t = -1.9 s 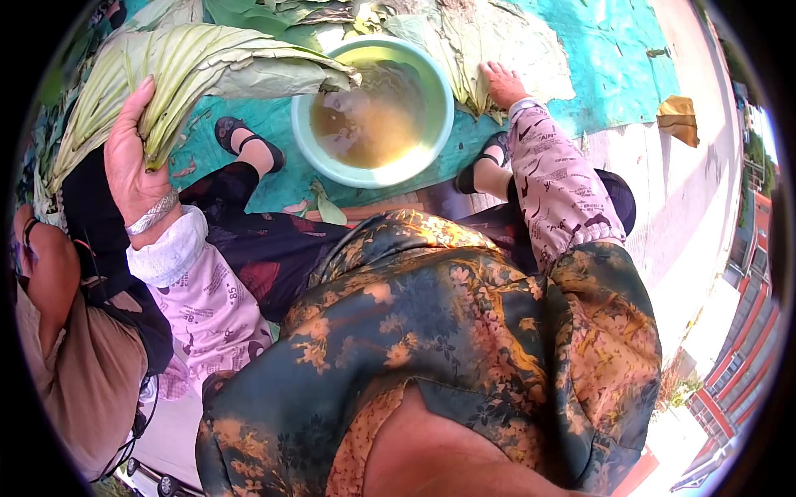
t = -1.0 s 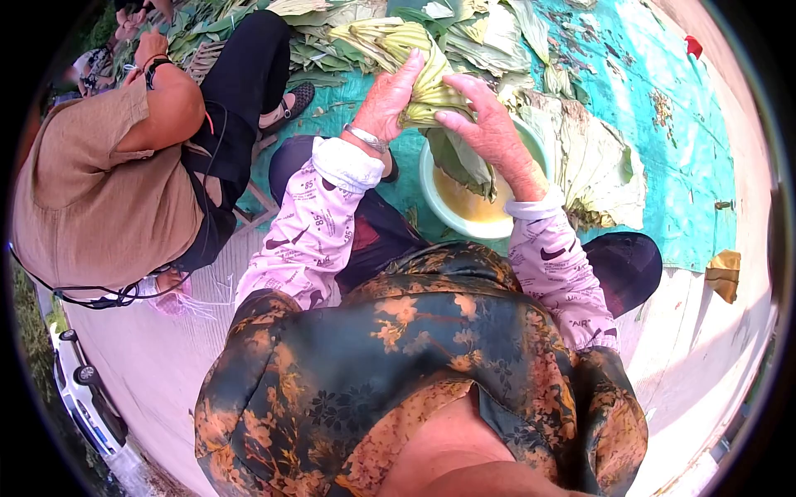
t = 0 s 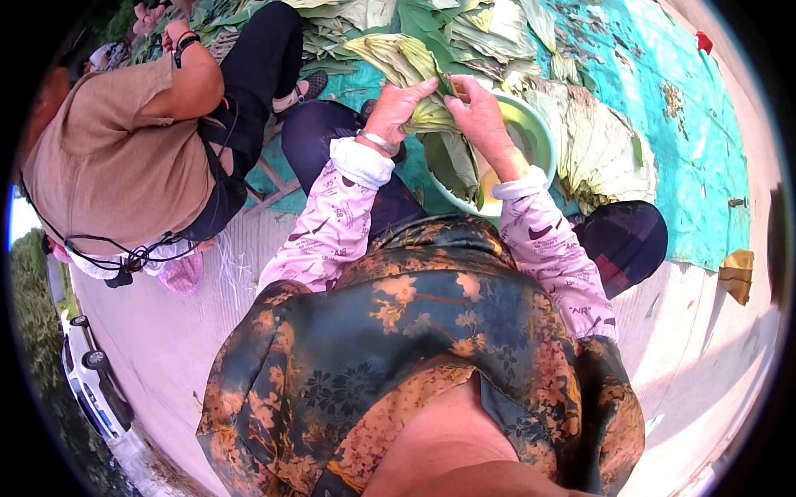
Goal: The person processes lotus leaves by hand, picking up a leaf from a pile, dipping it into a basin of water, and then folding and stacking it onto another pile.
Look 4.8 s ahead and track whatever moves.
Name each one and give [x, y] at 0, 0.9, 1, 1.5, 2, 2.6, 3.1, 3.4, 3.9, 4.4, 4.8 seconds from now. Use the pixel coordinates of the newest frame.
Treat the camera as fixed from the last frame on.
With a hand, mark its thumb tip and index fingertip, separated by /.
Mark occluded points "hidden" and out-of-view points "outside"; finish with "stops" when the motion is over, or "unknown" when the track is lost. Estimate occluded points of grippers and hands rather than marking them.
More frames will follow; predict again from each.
bundle of folded lotus leaves: [420, 77] [372, 61] [376, 66] [377, 11] outside [445, 99] [451, 100] [458, 109] [439, 96] [388, 40] [386, 40]
green lotus leaf: [444, 84] [524, 128] [503, 113] [478, 146] [478, 155] [498, 161] [502, 161] [491, 159] [515, 147] [568, 116] [682, 144]
left hand: [432, 77]/[435, 76] [346, 23]/[360, 22] [349, 31]/[363, 30] [343, 18]/[332, 3] [369, 17]/[346, 10] [340, 22]/[354, 18] [335, 19]/[350, 19] [338, 18]/[354, 17] [329, 21]/[346, 18] [327, 28]/[337, 25] [317, 32]/[335, 34]
right hand: [448, 95]/[450, 81] [539, 107]/[539, 94] [512, 128]/[508, 112] [481, 167]/[475, 146] [472, 162]/[472, 155] [512, 146]/[514, 140] [527, 157]/[530, 153] [524, 146]/[524, 140] [540, 126]/[536, 117] [609, 111]/[608, 106] [714, 141]/[714, 140]

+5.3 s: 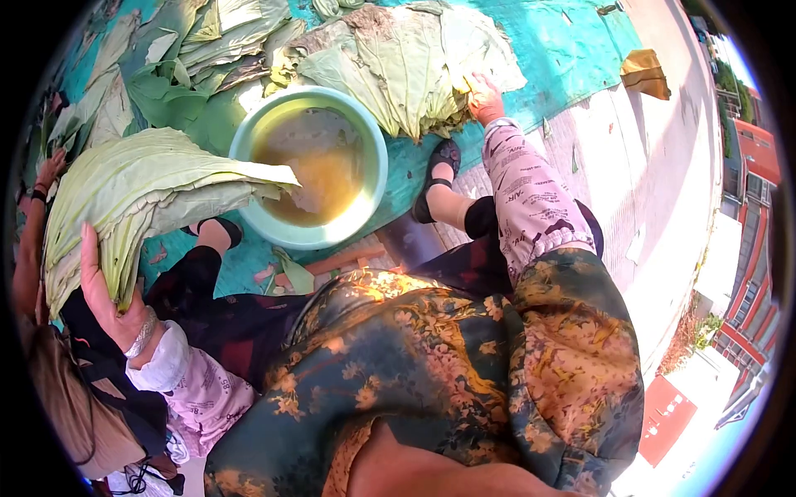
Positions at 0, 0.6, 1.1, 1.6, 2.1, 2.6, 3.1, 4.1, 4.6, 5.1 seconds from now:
bundle of folded lotus leaves: [143, 180] [149, 169] [166, 175] [166, 175] [171, 165] [167, 164] [136, 192] [131, 219] [139, 210] [141, 203]
green lotus leaf: [429, 68] [413, 71] [262, 141] stops
green lotus leaf: hidden hidden hidden [169, 184] [231, 156] [276, 211] [263, 152] [303, 144] [307, 143] [315, 170]
left hand: [114, 248]/[92, 222] [104, 203]/[113, 187] [144, 171]/[152, 157] [190, 183]/[183, 153] [190, 184]/[175, 154] [183, 184]/[176, 156] [128, 204]/[128, 192] [104, 233]/[109, 226] [112, 229]/[113, 221] [112, 216]/[111, 207]
right hand: [471, 92]/[465, 74] [457, 78]/[458, 63] [218, 176]/[206, 132] [202, 161]/[216, 124] [256, 100]/[249, 106] [247, 168]/[239, 145] [283, 105]/[273, 92] [335, 186]/[318, 176] [336, 182]/[322, 173] [320, 208]/[312, 203]

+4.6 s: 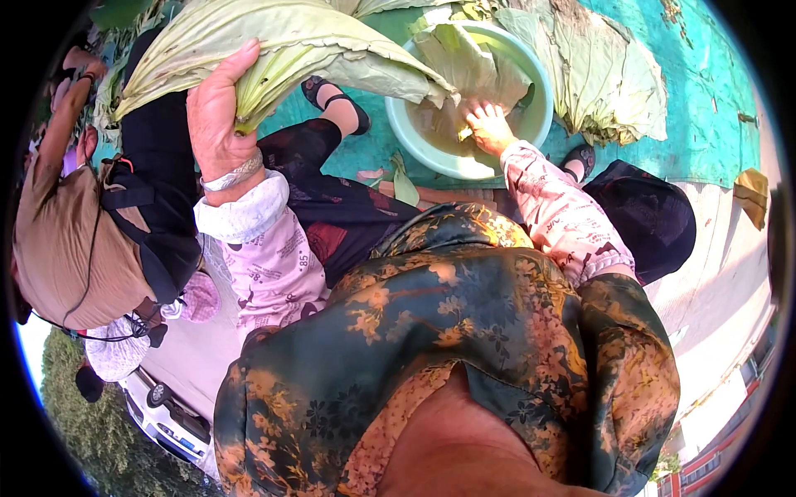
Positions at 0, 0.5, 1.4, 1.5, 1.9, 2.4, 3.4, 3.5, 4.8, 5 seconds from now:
bundle of folded lotus leaves: [292, 43] [299, 38] [290, 28] [292, 28] [298, 26] [317, 9] [351, 12] [366, 15] [389, 30] [393, 21]
green lotus leaf: [470, 77] [472, 105] [487, 59] [509, 47] [648, 31] [635, 75] [599, 64] stops
green lotus leaf: hidden hidden hidden hidden hidden hidden hidden hidden [448, 75] [456, 45]
left hand: [250, 47]/[253, 42] [256, 35]/[257, 28] [248, 35]/[245, 27] [248, 37]/[250, 32] [244, 39]/[255, 39] [255, 33]/[263, 34] [340, 12]/[345, 11] [358, 14]/[365, 11] [411, 73]/[405, 39] [418, 64]/[408, 35]
right hand: [476, 127]/[467, 111] [454, 142]/[447, 133] [507, 41]/[500, 35] [546, 23]/[537, 19] unknown

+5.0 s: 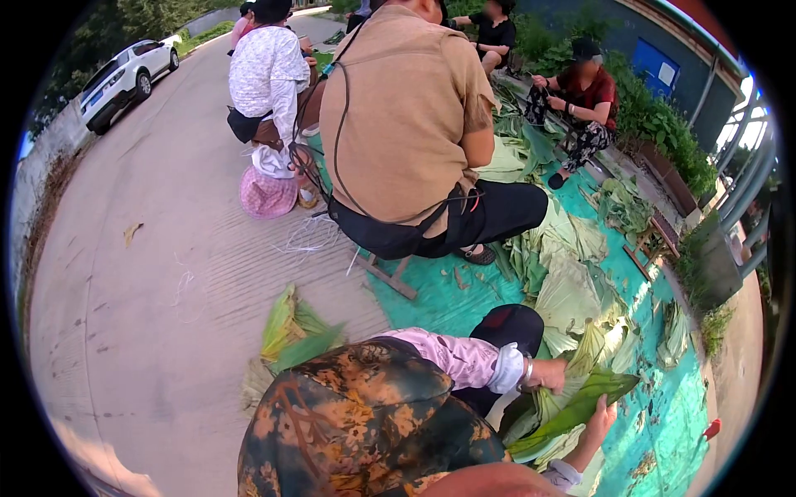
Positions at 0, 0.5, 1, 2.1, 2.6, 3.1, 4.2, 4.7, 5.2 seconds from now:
bundle of folded lotus leaves: [576, 370] [590, 316] [598, 320] [601, 325] [604, 328] [590, 323] [591, 325] [596, 326] [600, 329]
green lotus leaf: [578, 408] [607, 393] [542, 413] [522, 410] [532, 415] [538, 414] [563, 433] [571, 444] [576, 452]
left hand: [557, 394]/[567, 379] [586, 322]/[588, 316] [598, 323]/[602, 317] [599, 330]/[604, 320] [602, 324]/[600, 321] [597, 306]/[596, 303] [596, 309]/[594, 306] [600, 308]/[598, 306] [600, 312]/[600, 309]
right hand: [605, 395]/[607, 387] [625, 413]/[637, 404] [518, 415]/[528, 405] [498, 417]/[507, 408] [501, 414]/[507, 404] [512, 409]/[513, 405] [576, 434]/[579, 433] [654, 439]/[658, 436] [552, 475]/[559, 465]

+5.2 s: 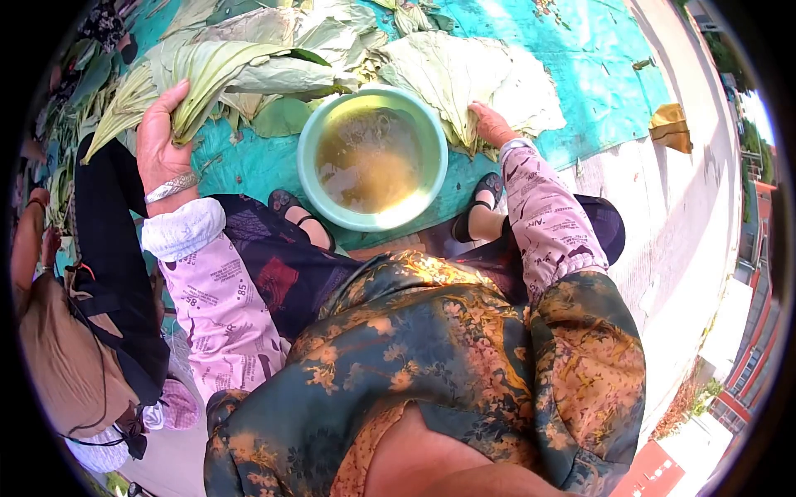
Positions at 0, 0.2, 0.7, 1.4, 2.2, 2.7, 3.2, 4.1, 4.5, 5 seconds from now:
bundle of folded lotus leaves: [218, 68] [214, 68] [225, 75] [249, 86] [261, 69] [256, 84] [223, 82] [242, 115] [246, 113] [238, 100]
green lotus leaf: hidden hidden hidden hidden hidden [310, 79] [402, 50] [385, 137] [386, 138] [370, 157]
left hand: [182, 82]/[184, 74] [183, 81]/[185, 76] [200, 76]/[205, 71] [219, 52]/[252, 49] [244, 55]/[260, 54] [278, 82]/[285, 55] [201, 82]/[207, 80] [187, 81]/[192, 75] [181, 89]/[186, 84] [182, 83]/[187, 75]
right hand: [482, 118]/[470, 105] [483, 121]/[468, 108] [466, 97]/[462, 84] [265, 118]/[265, 74] [283, 89]/[282, 65] [305, 81]/[307, 56] [445, 21]/[440, 16] [390, 181]/[377, 167] [371, 182]/[359, 170] [376, 137]/[375, 136]

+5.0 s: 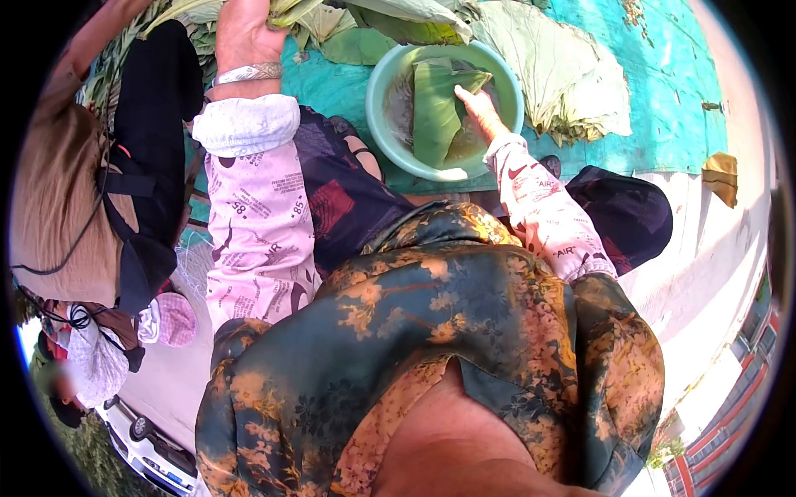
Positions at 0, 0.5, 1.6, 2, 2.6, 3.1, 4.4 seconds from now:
bundle of folded lotus leaves: [336, 7] outside outside outside outside outside outside
green lotus leaf: [442, 106] [523, 44] [536, 53] [543, 55] [541, 56] [533, 55] [573, 64]
right hand: [453, 88]/[451, 86] [565, 16]/[561, 15] [564, 86]/[573, 73] [579, 82]/[576, 80] [571, 89]/[573, 91] [559, 48]/[570, 47] outside

